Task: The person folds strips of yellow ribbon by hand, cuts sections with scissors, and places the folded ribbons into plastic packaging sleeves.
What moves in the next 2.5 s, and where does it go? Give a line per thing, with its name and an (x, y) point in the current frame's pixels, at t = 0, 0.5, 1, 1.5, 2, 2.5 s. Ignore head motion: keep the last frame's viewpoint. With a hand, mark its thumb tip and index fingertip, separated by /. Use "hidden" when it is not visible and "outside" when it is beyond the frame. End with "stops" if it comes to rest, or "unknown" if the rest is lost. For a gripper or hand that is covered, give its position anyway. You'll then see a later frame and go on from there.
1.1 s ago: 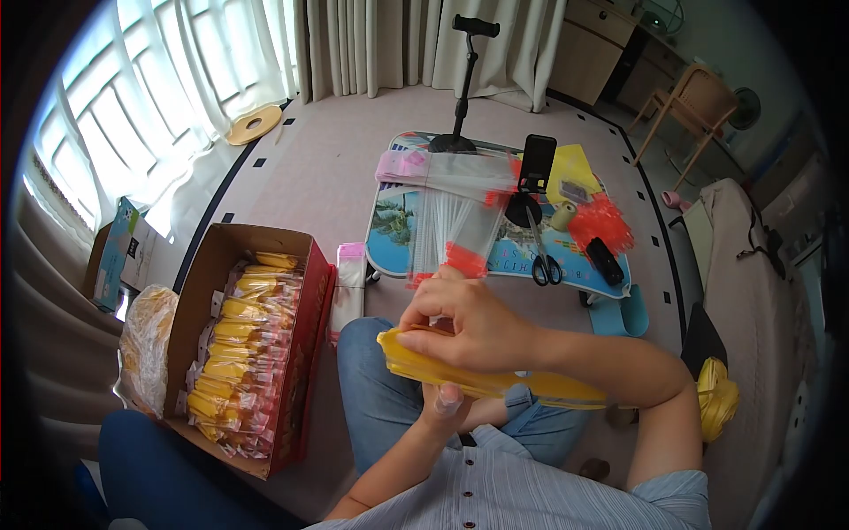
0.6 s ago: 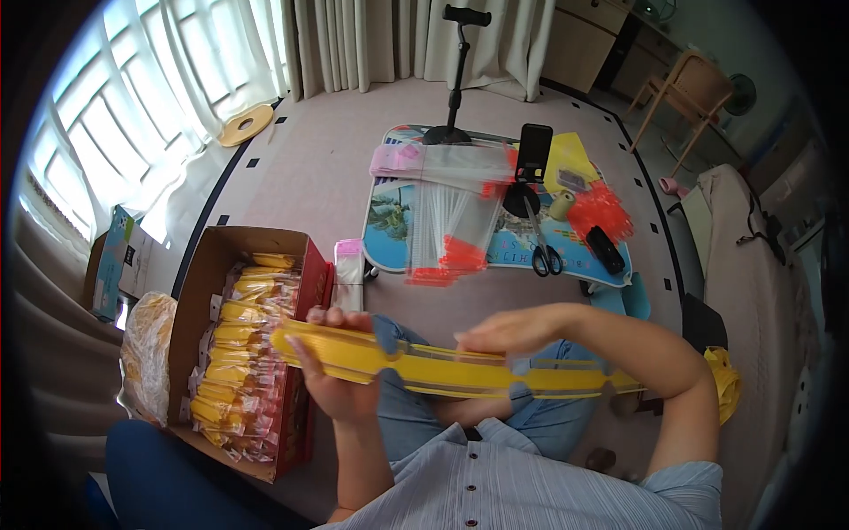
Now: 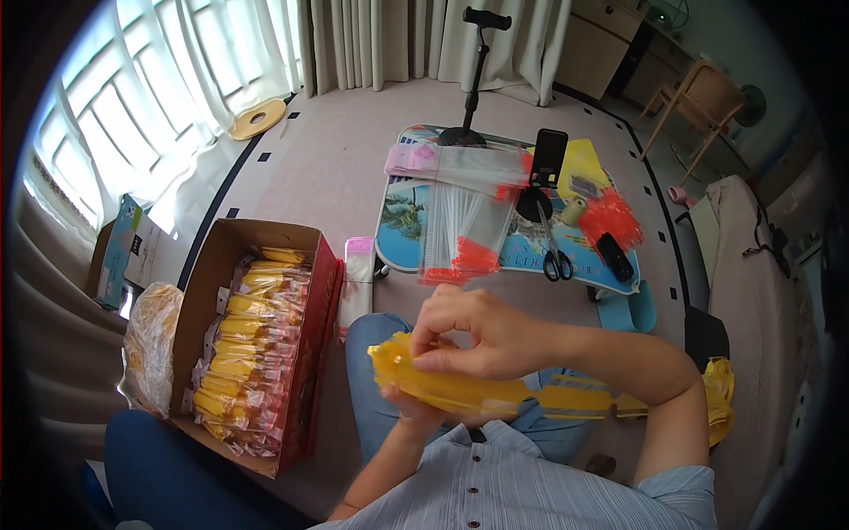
yellow ribbon strip: (438, 384) (437, 370) (290, 349) (431, 383) (431, 352) (405, 338)
left hand: (372, 400)/(431, 331) (415, 362)/(440, 328) (265, 335)/(285, 321) (427, 389)/(440, 338) (432, 344)/(442, 325) (395, 321)/(413, 307)
right hand: (424, 366)/(428, 357) (426, 340)/(420, 324) (473, 384)/(476, 385) (413, 370)/(414, 363) (489, 299)/(479, 290) (564, 282)/(563, 270)

